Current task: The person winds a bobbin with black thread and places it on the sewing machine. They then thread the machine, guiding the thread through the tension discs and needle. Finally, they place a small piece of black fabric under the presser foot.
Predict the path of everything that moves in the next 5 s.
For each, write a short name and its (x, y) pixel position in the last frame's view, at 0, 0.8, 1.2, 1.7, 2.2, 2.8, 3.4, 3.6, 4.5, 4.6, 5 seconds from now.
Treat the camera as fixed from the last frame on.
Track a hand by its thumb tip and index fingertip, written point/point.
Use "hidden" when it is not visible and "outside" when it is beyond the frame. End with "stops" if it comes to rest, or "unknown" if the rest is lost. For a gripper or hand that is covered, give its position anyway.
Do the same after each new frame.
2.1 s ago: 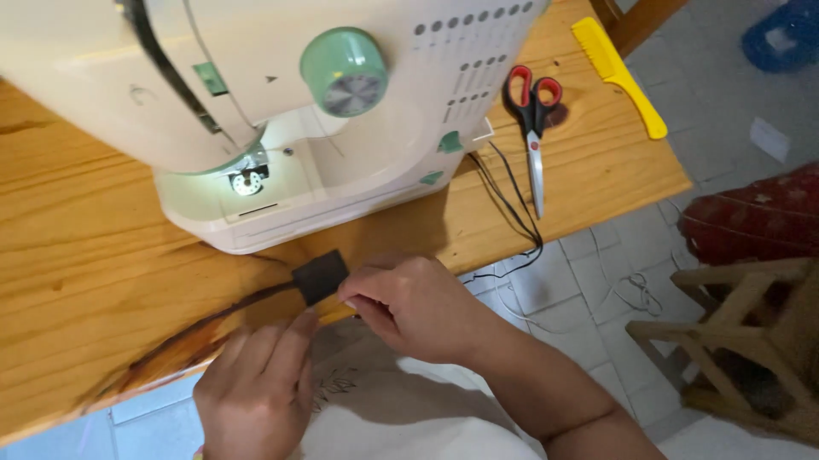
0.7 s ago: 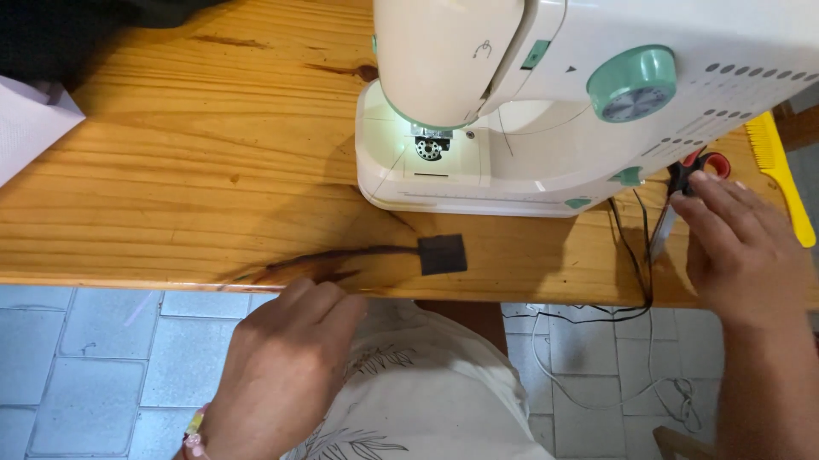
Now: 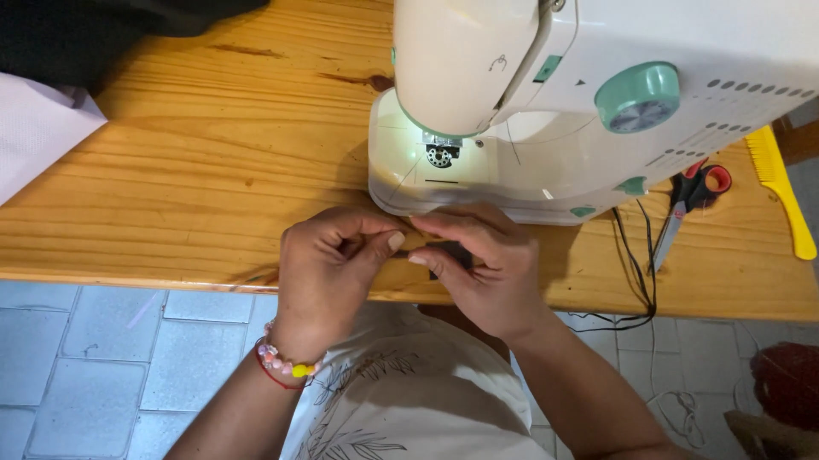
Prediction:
black sewing thread: (406, 226) (457, 198) (450, 188) (450, 187) (454, 186) (447, 154) (439, 161) (437, 165) (446, 181) stops
left hand: (403, 235)/(404, 235) (434, 190)/(435, 183) (441, 184)/(450, 178) (444, 187)/(453, 182) (449, 193)/(458, 183) (444, 186)/(457, 150) (433, 156)/(438, 162) (431, 158)/(435, 162) (434, 183)/(438, 176) (436, 184)/(438, 181) (429, 176)/(435, 176)
right hand: (407, 253)/(417, 215) (486, 201)/(486, 201) (465, 244)/(470, 195) (458, 245)/(464, 196) (460, 242)/(466, 192) (491, 205)/(457, 150) (472, 190)/(468, 150) (452, 184)/(467, 147) (461, 160)/(458, 172) (459, 162)/(457, 176) (466, 161)/(465, 167)

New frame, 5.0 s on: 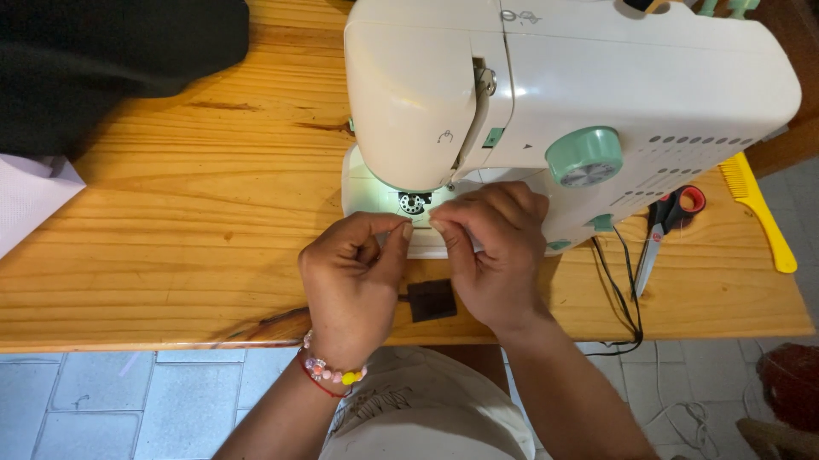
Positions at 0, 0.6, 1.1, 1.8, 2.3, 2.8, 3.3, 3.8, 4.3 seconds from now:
left hand: (402, 227)/(407, 227) (418, 230)/(421, 227) (418, 236)/(427, 222) (403, 223)/(418, 220) (402, 221)/(409, 221) (414, 228)/(419, 228) (420, 235)/(421, 230) (406, 230)/(409, 230) (410, 235)/(415, 232)
right hand: (436, 212)/(435, 219) (438, 257)/(433, 224) (446, 263)/(432, 226) (457, 267)/(423, 225) (455, 264)/(435, 228) (427, 232)/(430, 221) (435, 221)/(434, 229) (437, 249)/(436, 234) (435, 263)/(430, 235)

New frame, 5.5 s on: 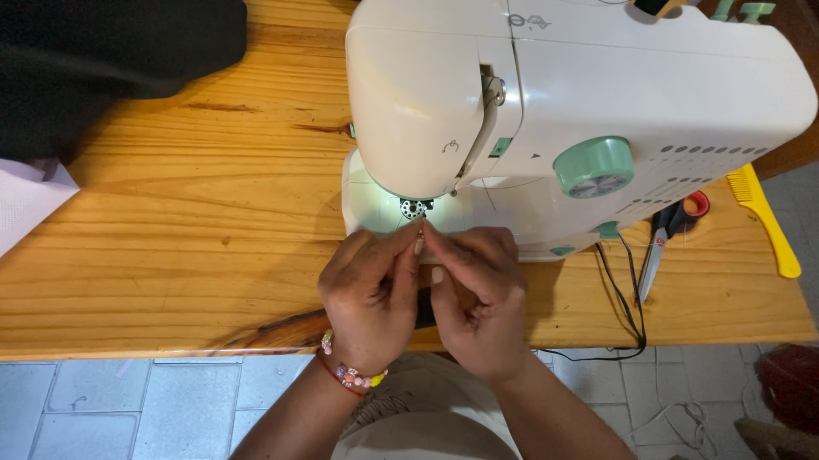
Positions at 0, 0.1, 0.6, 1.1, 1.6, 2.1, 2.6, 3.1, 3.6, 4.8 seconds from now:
black sewing thread: (422, 224) (423, 208) (423, 204) stops
left hand: (409, 241)/(421, 222) (413, 239)/(422, 213) (423, 218)/(423, 201) (426, 217)/(420, 198) (426, 216)/(423, 198) stops
right hand: (442, 266)/(428, 230) (449, 259)/(430, 222) (460, 241)/(424, 201) (459, 233)/(424, 205) (461, 236)/(425, 204) (460, 236)/(422, 201) (458, 234)/(426, 204) (458, 234)/(426, 204) (459, 235)/(424, 206) (461, 225)/(442, 216)

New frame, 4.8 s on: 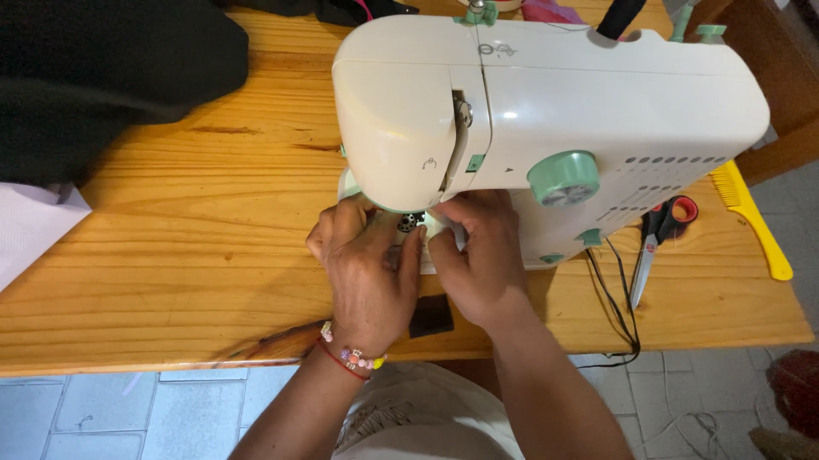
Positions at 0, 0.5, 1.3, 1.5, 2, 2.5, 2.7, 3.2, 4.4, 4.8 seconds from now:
black sewing thread: (415, 212) (418, 210) (363, 198) (367, 199) (359, 205) (358, 227) (362, 226) (361, 225) (360, 228) (359, 253)
left hand: (417, 230)/(415, 215) (425, 230)/(413, 216) (334, 187)/(360, 166) (339, 187)/(358, 165) (305, 196)/(336, 193) (282, 209)/(328, 224) (295, 209)/(335, 227) (297, 208)/(337, 225) (288, 206)/(332, 226) (259, 203)/(303, 219)
right hand: (451, 236)/(432, 228) (445, 225)/(436, 213) (447, 220)/(444, 210) (448, 220)/(442, 208) (416, 246)/(410, 240) (466, 232)/(482, 230) (498, 174)/(514, 130) (479, 130)/(486, 114) (477, 168)/(492, 127) (360, 298)/(355, 272)

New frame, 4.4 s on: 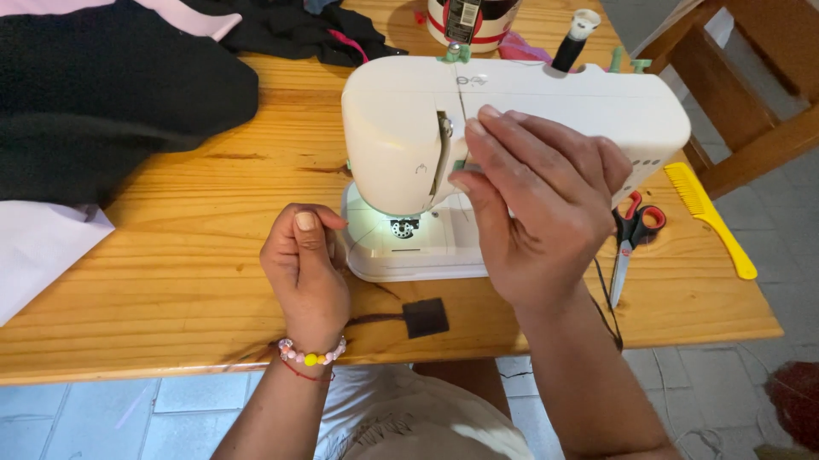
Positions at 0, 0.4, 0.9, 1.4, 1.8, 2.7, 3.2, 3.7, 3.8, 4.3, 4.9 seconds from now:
black sewing thread: (363, 234) (362, 257) (365, 275) (394, 264) (408, 260) (432, 243) (423, 243) (427, 245) (427, 244) (414, 236) (413, 241)
left hand: (302, 215)/(339, 233) (275, 214)/(313, 228) (255, 215)/(291, 217) (410, 273)/(410, 235) (391, 267)/(399, 263) (402, 240)/(409, 247) (411, 243)/(416, 249) (417, 246)/(420, 251) (414, 247)/(418, 250) (403, 236)/(408, 241) (403, 244)/(407, 243)
right hand: (458, 172)/(469, 141) (363, 299)/(359, 275) (365, 288)/(360, 285) (406, 279)/(401, 276) (432, 264)/(414, 267) (455, 245)/(456, 236) (432, 254)/(441, 229) (431, 241)/(432, 243) (435, 236)/(434, 241) (429, 283)/(425, 241) (423, 291)/(421, 249)

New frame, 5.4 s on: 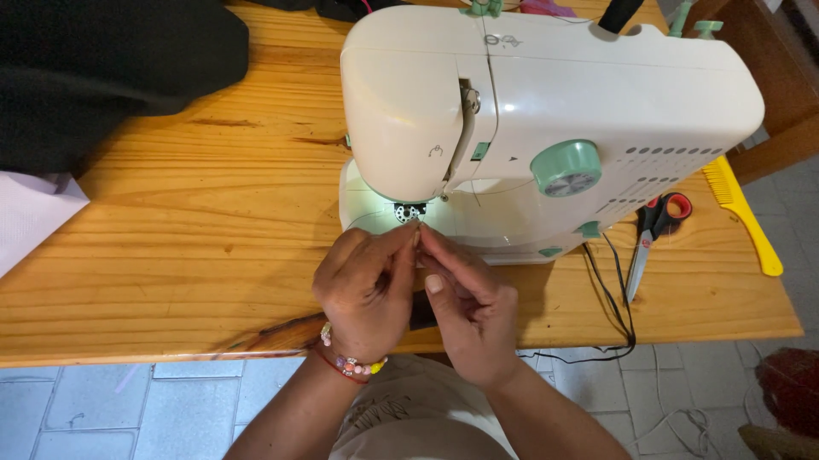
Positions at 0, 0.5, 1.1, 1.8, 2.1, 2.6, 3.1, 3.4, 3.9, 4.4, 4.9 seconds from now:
black sewing thread: (418, 225) (420, 221) (422, 206) stops
left hand: (404, 233)/(414, 227) (406, 233)/(419, 223) (408, 233)/(419, 210) (412, 231)/(417, 212) (416, 229)/(418, 214) stops
right hand: (428, 279)/(426, 234) (433, 273)/(425, 231) (456, 252)/(431, 207) (451, 251)/(421, 203) (450, 249)/(423, 198) (452, 239)/(417, 197) (451, 241)/(415, 199) (450, 241)/(415, 199) stops

